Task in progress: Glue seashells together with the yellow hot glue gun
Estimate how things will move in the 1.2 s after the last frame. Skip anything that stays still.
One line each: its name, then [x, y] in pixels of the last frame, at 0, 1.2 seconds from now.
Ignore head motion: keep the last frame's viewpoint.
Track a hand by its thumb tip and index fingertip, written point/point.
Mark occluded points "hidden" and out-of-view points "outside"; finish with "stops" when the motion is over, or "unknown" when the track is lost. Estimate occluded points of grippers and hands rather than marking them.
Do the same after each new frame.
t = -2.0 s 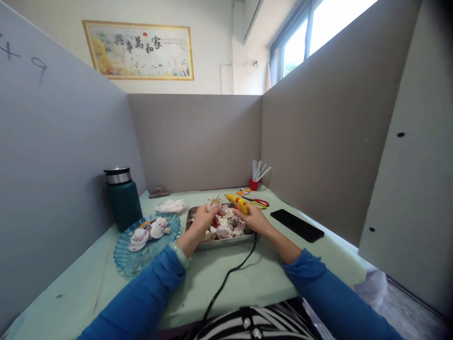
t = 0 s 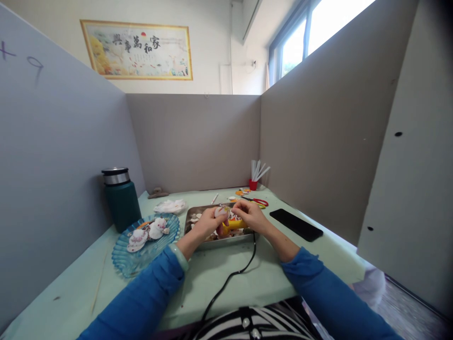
left hand: [230, 214]/[227, 222] [229, 207]/[229, 213]

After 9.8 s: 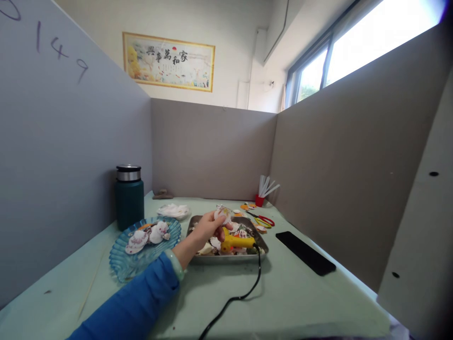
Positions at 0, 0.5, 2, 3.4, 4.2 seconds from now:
yellow hot glue gun: [236, 242] [236, 242] [240, 214] stops

